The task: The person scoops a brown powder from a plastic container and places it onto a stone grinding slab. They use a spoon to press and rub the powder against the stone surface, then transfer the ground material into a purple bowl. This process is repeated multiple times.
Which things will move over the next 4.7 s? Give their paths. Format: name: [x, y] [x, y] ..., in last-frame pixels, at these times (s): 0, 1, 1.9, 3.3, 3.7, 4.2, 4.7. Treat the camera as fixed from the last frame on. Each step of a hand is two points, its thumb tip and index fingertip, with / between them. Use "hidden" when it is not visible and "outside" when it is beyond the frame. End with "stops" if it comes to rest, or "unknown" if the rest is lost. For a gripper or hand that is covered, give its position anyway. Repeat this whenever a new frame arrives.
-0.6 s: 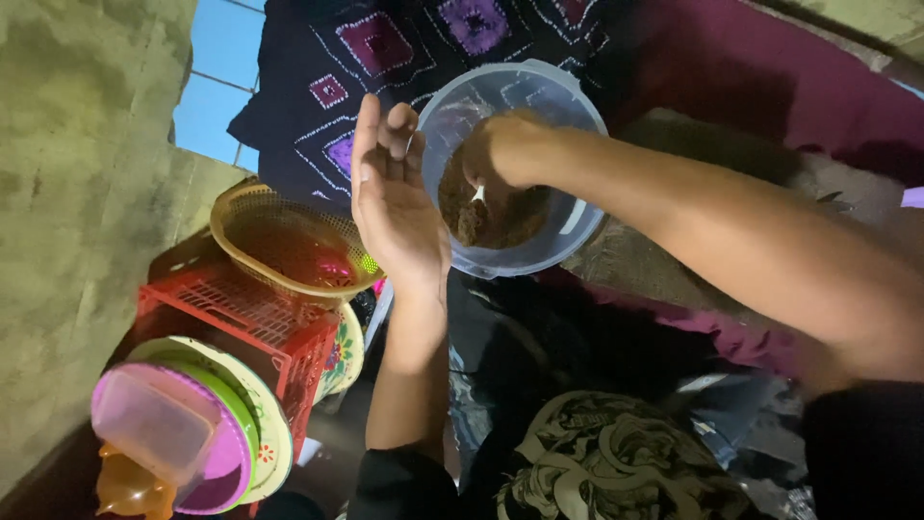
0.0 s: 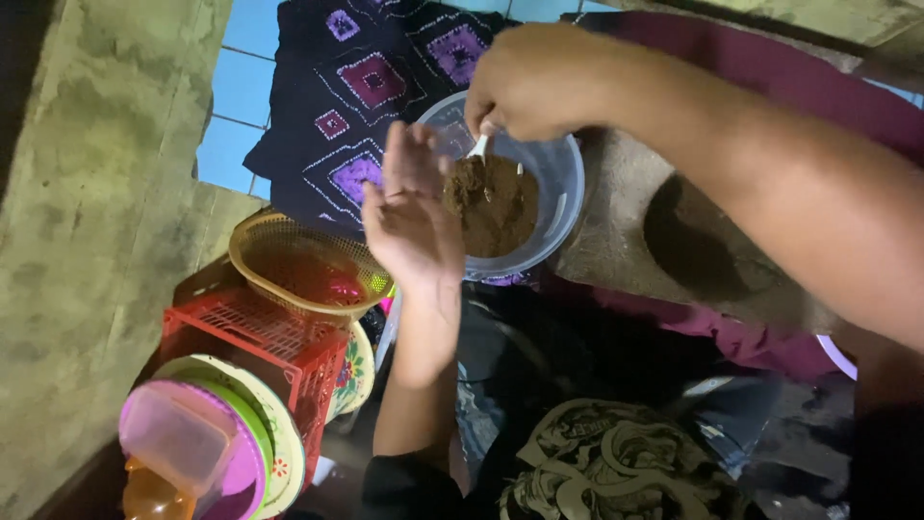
white plastic spoon: [476, 153] [772, 176] [780, 218] [771, 232] [779, 211] [532, 197] [464, 207]
left hand: [367, 184]/[400, 131] [638, 137]/[690, 103] [708, 195]/[716, 155] [725, 219]/[732, 180] [724, 182]/[723, 144] [387, 169]/[407, 116] [355, 180]/[371, 126]
right hand: [496, 122]/[483, 145] [820, 150]/[781, 170] [854, 243]/[820, 214] [829, 254]/[803, 243] [844, 228]/[820, 217] [562, 174]/[546, 184] [439, 168]/[433, 179]

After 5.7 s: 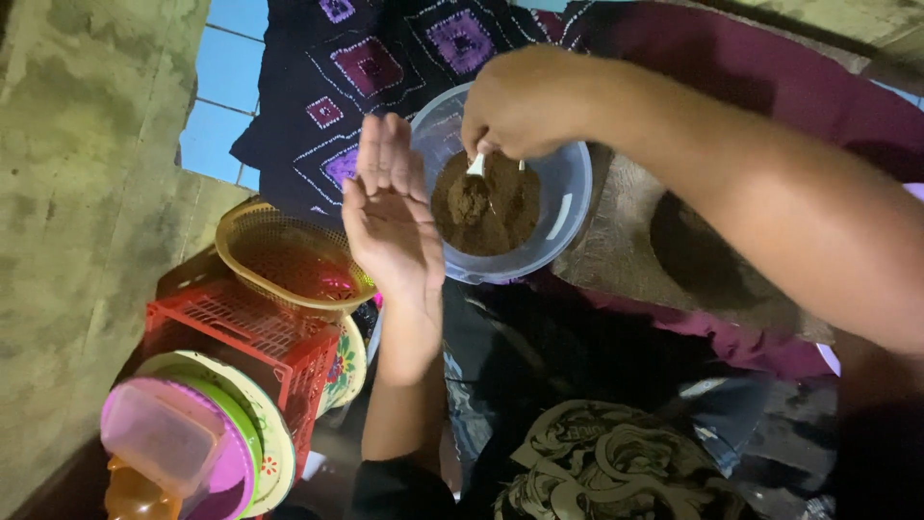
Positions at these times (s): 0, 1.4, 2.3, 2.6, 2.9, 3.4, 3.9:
white plastic spoon: [475, 172] [743, 209] [807, 243] [825, 242] [809, 240] [809, 249] [836, 247]
left hand: [348, 180]/[371, 125] [736, 198]/[730, 154] [739, 212]/[744, 188] [735, 211]/[745, 204] [746, 220]/[752, 214] [740, 222]/[753, 209] [746, 226]/[751, 211]
right hand: [507, 135]/[478, 164] [794, 227]/[777, 216] [844, 278]/[840, 256] [859, 267]/[855, 256] [845, 265]/[835, 257] [852, 271]/[834, 268] [874, 281]/[861, 266]

